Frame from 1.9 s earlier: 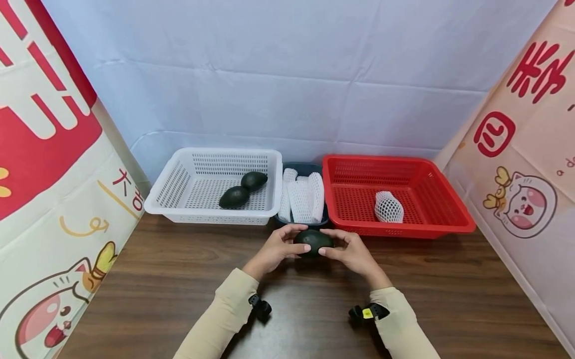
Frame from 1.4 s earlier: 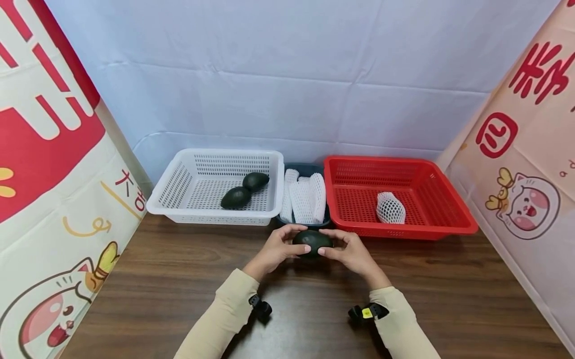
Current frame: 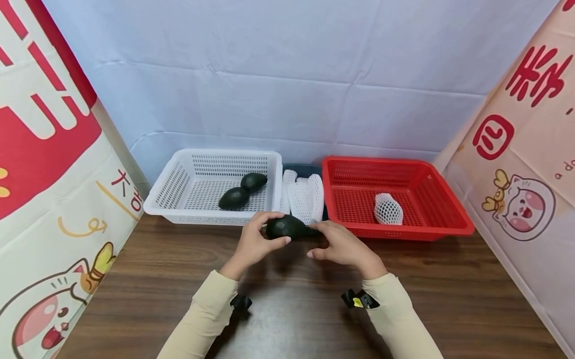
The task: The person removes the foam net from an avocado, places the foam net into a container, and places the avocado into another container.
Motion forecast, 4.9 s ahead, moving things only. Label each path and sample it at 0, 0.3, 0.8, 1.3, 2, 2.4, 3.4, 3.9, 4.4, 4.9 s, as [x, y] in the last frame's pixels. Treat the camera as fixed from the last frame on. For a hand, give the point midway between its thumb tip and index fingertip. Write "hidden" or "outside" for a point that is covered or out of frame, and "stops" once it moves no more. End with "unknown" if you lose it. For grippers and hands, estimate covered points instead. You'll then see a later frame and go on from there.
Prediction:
dark green avocado: [287, 228] [278, 220] [268, 209] [259, 200] [260, 200] [259, 196] stops
left hand: [294, 227] [286, 221] [275, 209] [268, 200] [272, 197] [271, 199] [279, 209] [291, 213] [304, 217] [312, 219]
right hand: [315, 240] [311, 238] [304, 235] [296, 232] [292, 227] [292, 227] [305, 226] [319, 222] [334, 215] [353, 209]

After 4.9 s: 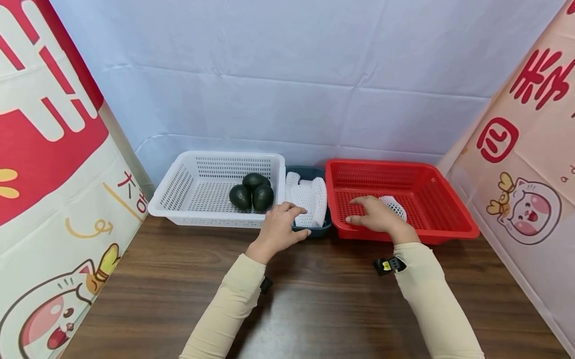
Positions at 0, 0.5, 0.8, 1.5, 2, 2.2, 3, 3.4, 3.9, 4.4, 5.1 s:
dark green avocado: [394, 209] [394, 209] [394, 209] [394, 209] [394, 209] [391, 215] [387, 212] [386, 214] [387, 214] [386, 213] [388, 196]
white foam net sleeve: [394, 207] [394, 207] [394, 207] [394, 207] [394, 207] [391, 216] [387, 211] [387, 212] [386, 211] [385, 212] [388, 195]
left hand: [315, 221] [322, 223] [327, 224] [337, 225] [344, 225] stops
right hand: [356, 211] [365, 211] [370, 210] [377, 207] [382, 206] [384, 206] [388, 212] [386, 214] [386, 214] [387, 214] [388, 196]

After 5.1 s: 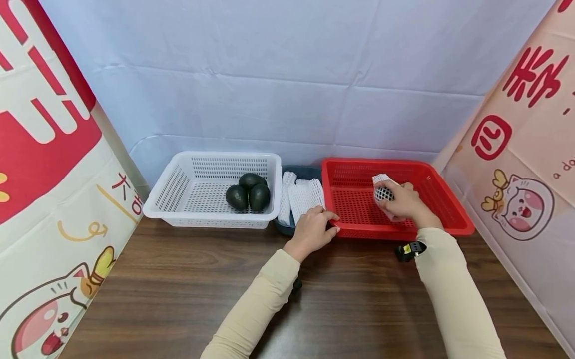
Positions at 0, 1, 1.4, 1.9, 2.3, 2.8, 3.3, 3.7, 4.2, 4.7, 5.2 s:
dark green avocado: [385, 194] [378, 199] [372, 201] [362, 204] [354, 210] [345, 216] [337, 221] [328, 226] [315, 235] [304, 243] [303, 248]
white foam net sleeve: [384, 193] [377, 198] [371, 201] [361, 205] [353, 211] [345, 217] [337, 222] [328, 227] [315, 236] [303, 244] [302, 249]
left hand: [345, 223] [339, 221] [331, 222] [322, 224] [317, 223] [311, 224] [306, 222] [304, 221] [304, 224] [303, 236] [303, 241]
right hand: [384, 195] [379, 198] [378, 197] [373, 201] [365, 206] [357, 212] [349, 218] [342, 221] [331, 231] [317, 237] [314, 240]

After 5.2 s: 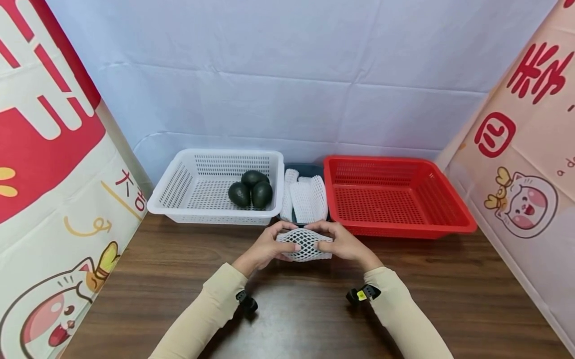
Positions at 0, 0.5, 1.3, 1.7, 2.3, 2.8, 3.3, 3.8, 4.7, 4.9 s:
left hand: [305, 238] [304, 239] [299, 239] [295, 240] [297, 243] [299, 245] [298, 248] [299, 248] [295, 249] [295, 250]
right hand: [316, 237] [314, 238] [326, 238] [329, 246] [325, 249] [327, 253] [324, 256] stops

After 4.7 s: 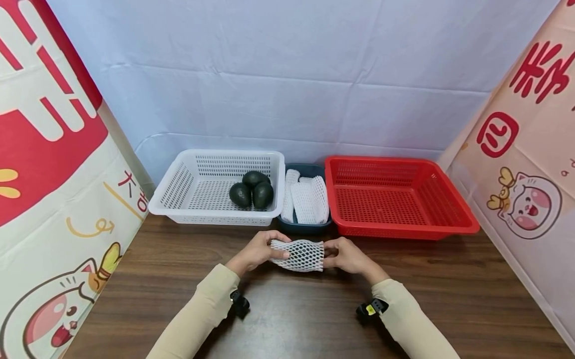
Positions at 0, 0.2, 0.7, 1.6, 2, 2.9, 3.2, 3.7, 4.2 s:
left hand: [296, 250] [295, 250] [293, 251] [299, 249] [308, 254] [310, 257] [306, 256] [302, 257] [299, 259]

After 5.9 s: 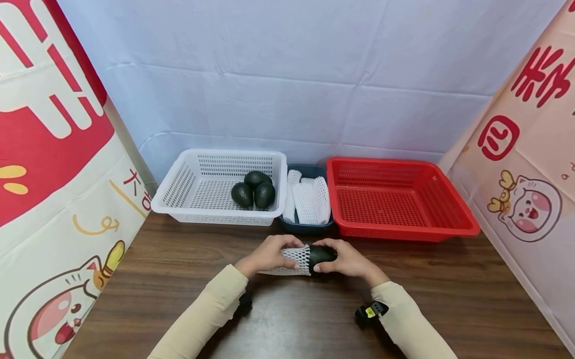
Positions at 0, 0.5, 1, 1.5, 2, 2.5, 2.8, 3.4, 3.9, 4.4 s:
dark green avocado: [319, 258] [329, 253] [332, 252] [337, 253] [348, 252] [359, 249] [365, 248] [368, 248] [374, 248] [380, 249]
white foam net sleeve: [292, 261] [279, 256] [274, 255] [277, 249] [285, 235] [292, 225] [300, 215] [302, 207] [305, 202] [306, 198]
left hand: [308, 257] [291, 249] [287, 249] [289, 238] [290, 225] [299, 214] [302, 210] [304, 204] [309, 199] [313, 195]
right hand: [320, 256] [332, 250] [336, 249] [340, 250] [351, 249] [363, 248] [368, 246] [373, 246] [379, 245] [383, 247]

